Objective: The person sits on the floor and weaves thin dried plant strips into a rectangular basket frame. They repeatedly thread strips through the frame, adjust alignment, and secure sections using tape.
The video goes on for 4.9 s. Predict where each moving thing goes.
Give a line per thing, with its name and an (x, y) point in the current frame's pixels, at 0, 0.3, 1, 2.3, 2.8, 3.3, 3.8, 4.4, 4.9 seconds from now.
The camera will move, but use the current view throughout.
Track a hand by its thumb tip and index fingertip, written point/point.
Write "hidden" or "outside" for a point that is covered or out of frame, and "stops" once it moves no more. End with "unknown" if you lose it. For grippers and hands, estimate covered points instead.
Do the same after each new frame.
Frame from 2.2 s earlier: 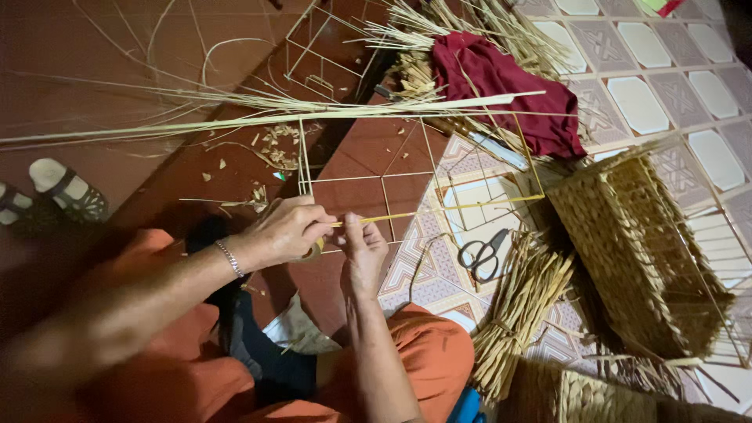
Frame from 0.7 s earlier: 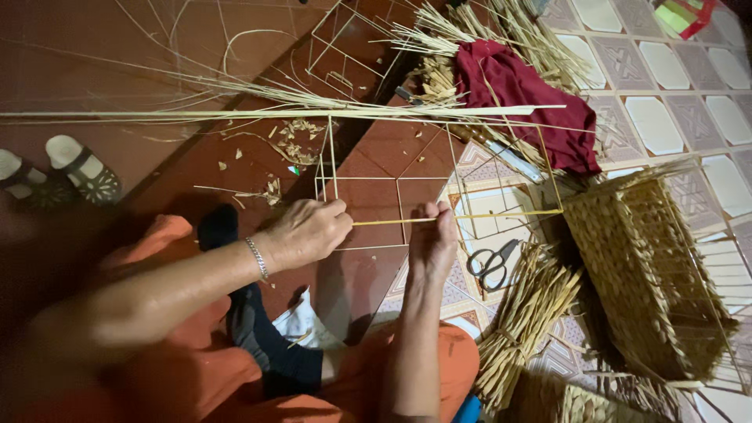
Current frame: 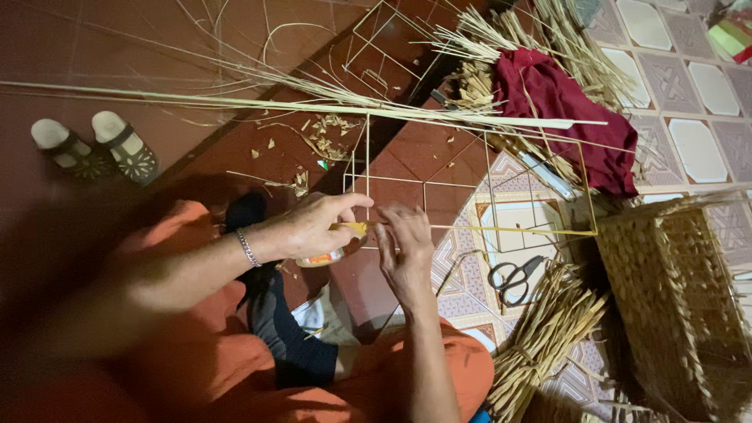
rectangular wire basket frame: (470, 188) (469, 189) (477, 172) (468, 176) (460, 175) (455, 174) (461, 179) (472, 181) (490, 178)
roll of yellow tape: (322, 243) (341, 228) (354, 190) (495, 227) (379, 171) (315, 139) (329, 137) hidden hidden
left hand: (352, 233)/(373, 201) (351, 228)/(358, 206) (354, 217)/(329, 205) (500, 207)/(505, 210) (409, 136)/(396, 150) (355, 141)/(316, 122) (371, 133)/(372, 121) (390, 162)/(372, 141) (418, 171)/(404, 162)
right hand: (381, 230)/(384, 216) (370, 225)/(376, 226) (400, 181)/(401, 184) (576, 245)/(562, 253) (573, 242)/(558, 252) (578, 241)/(563, 251) (577, 244)/(584, 248) (519, 219)/(542, 233) (589, 223)/(609, 221)

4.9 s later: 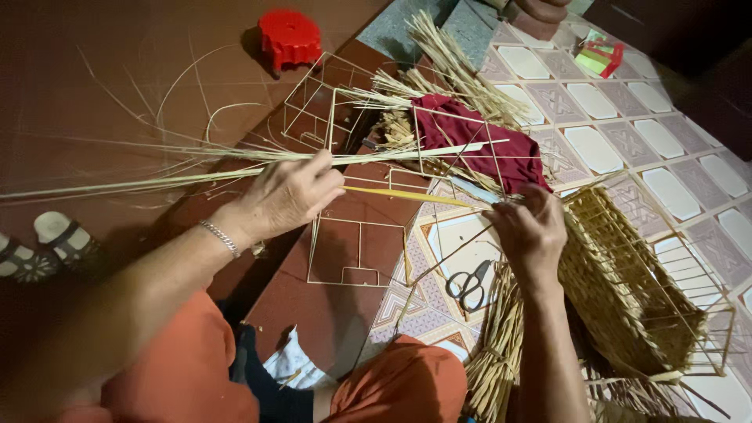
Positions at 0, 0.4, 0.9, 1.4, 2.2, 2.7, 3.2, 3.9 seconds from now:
rectangular wire basket frame: (399, 188) (408, 178) (436, 164) (438, 190) (429, 188) stops
roll of yellow tape: hidden hidden (350, 209) (351, 234) (352, 220) (345, 218) (346, 220) (350, 226)
left hand: (339, 193)/(326, 188) (338, 175)/(337, 174) (366, 219)/(366, 214) (370, 248)/(368, 244) (369, 237)/(366, 231) (360, 234)/(359, 229) (359, 236)/(356, 232) (364, 245)/(361, 238)
right hand: (487, 208)/(500, 203) (503, 172)/(496, 174) (516, 213)/(510, 199) (454, 256)/(446, 260) (436, 253)/(440, 248) (460, 253)/(469, 234) (459, 258)/(456, 254) (472, 257)/(483, 247)

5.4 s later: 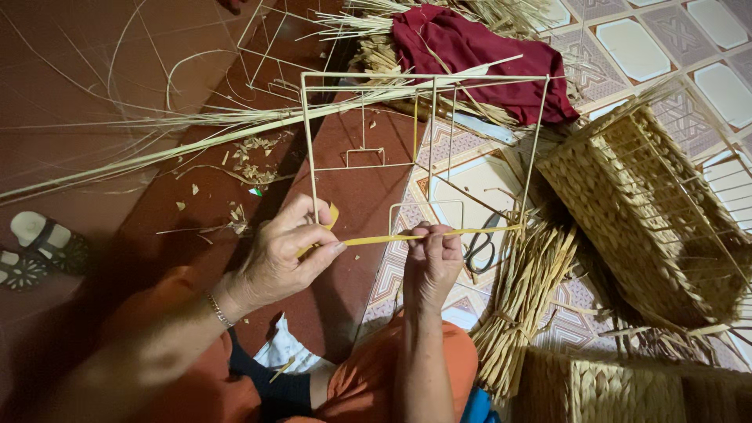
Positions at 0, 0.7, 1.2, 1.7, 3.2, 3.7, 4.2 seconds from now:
rectangular wire basket frame: (417, 155) (421, 157) (422, 153) (425, 155) (417, 151) (398, 148) (401, 129)
left hand: (341, 248)/(332, 243) (345, 254)/(336, 251) (347, 252)/(340, 250) (353, 256)/(343, 252) (341, 250)/(330, 250) (330, 243)/(331, 238) (306, 236)/(310, 226)
right hand: (439, 232)/(437, 228) (410, 240)/(407, 241) (399, 253)/(404, 215) (397, 243)/(407, 227) (391, 234)/(395, 209) (364, 265)/(362, 247) (342, 233)/(352, 228)

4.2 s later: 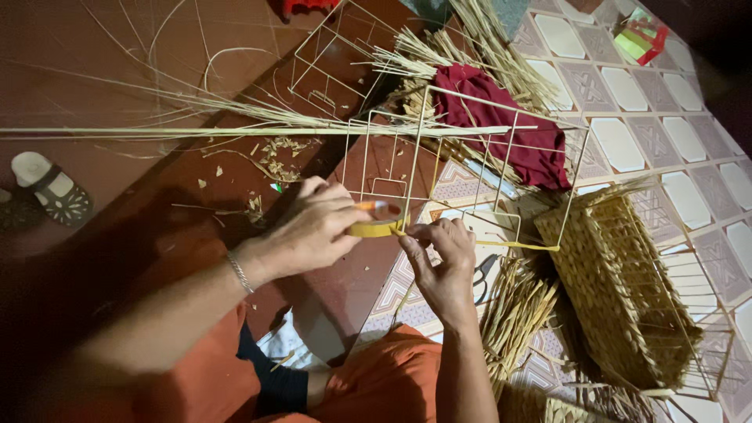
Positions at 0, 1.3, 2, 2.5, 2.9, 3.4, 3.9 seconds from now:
rectangular wire basket frame: (472, 165) (433, 178) (385, 194) (384, 204) (397, 209) stops
roll of yellow tape: (370, 220) (481, 188) (410, 250) (308, 193) (251, 174) (229, 165) (234, 161)
left hand: (363, 235)/(372, 227) (464, 209)/(469, 180) (423, 234)/(421, 242) (313, 168)/(306, 182) (275, 165)/(257, 168) (259, 166)/(235, 156) (267, 167)/(264, 148)
right hand: (401, 239)/(410, 236) (583, 198)/(577, 207) (489, 267)/(486, 276) (492, 269)/(493, 272) (504, 264)/(500, 273) stops

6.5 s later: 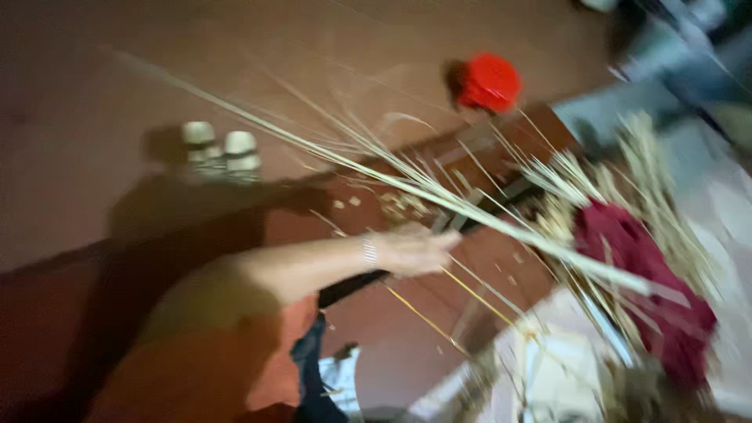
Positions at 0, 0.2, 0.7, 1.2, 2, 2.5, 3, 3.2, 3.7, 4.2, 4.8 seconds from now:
rectangular wire basket frame: (499, 288) (532, 314) (524, 312) (527, 303) (560, 328) stops
roll of yellow tape: hidden hidden (400, 226) (414, 245) (435, 260) (438, 259) (428, 260) (427, 260) (428, 263) (422, 261) (428, 270)
left hand: (433, 261)/(432, 255) (443, 271)/(430, 266) (429, 276)/(436, 263) (428, 270)/(428, 263) (466, 307)/(462, 299) (469, 309)/(460, 301) (469, 306)/(458, 298) (468, 307)/(459, 298) (470, 309)/(461, 302) (472, 308)/(462, 300) (470, 323)/(455, 313)
right hand: (631, 401)/(636, 384) outside (582, 387)/(587, 371) (618, 412)/(613, 408) (574, 375)/(575, 368) (563, 375)/(560, 345) (557, 368)/(548, 365) (556, 366)/(546, 361) (568, 370)/(570, 362) (566, 368)/(571, 361) (504, 334)/(500, 323)

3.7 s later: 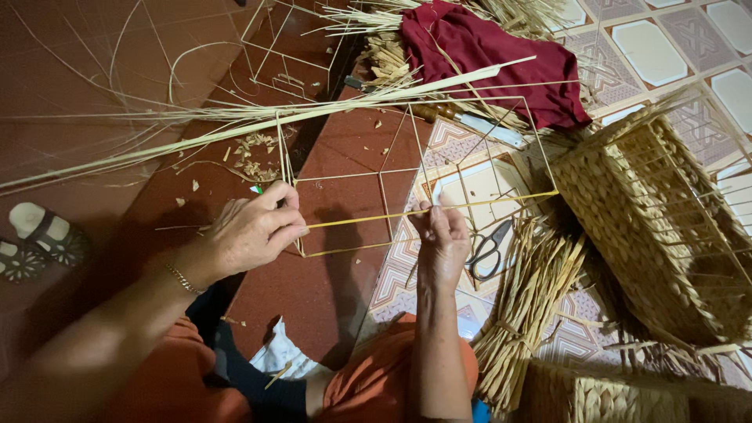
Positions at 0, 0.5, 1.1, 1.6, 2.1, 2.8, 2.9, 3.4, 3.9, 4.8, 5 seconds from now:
rectangular wire basket frame: (411, 174) (411, 171) (405, 175) (407, 188) (410, 178) (414, 182) (415, 181) (417, 182) (387, 187) (358, 195) (360, 194)
roll of yellow tape: (223, 223) (215, 227) (250, 222) (256, 222) (257, 229) hidden hidden hidden hidden (189, 243) (192, 243)
left hand: (304, 232)/(295, 230) (305, 230)/(294, 228) (323, 240)/(307, 240) (332, 251)/(313, 248) (330, 251)/(308, 258) (315, 253)/(309, 255) (317, 252)/(312, 252) (319, 258)/(309, 256) (287, 263)/(274, 262) (220, 264)/(214, 266) (225, 261)/(220, 262)
right hand: (437, 209)/(440, 198) (436, 208)/(443, 195) (367, 221)/(362, 212) (444, 197)/(436, 203) (366, 234)/(365, 224) (435, 218)/(430, 229) (461, 217)/(450, 230) (479, 210)/(473, 205) (493, 209)/(480, 204) (516, 222)/(498, 221) (529, 221)/(521, 234)

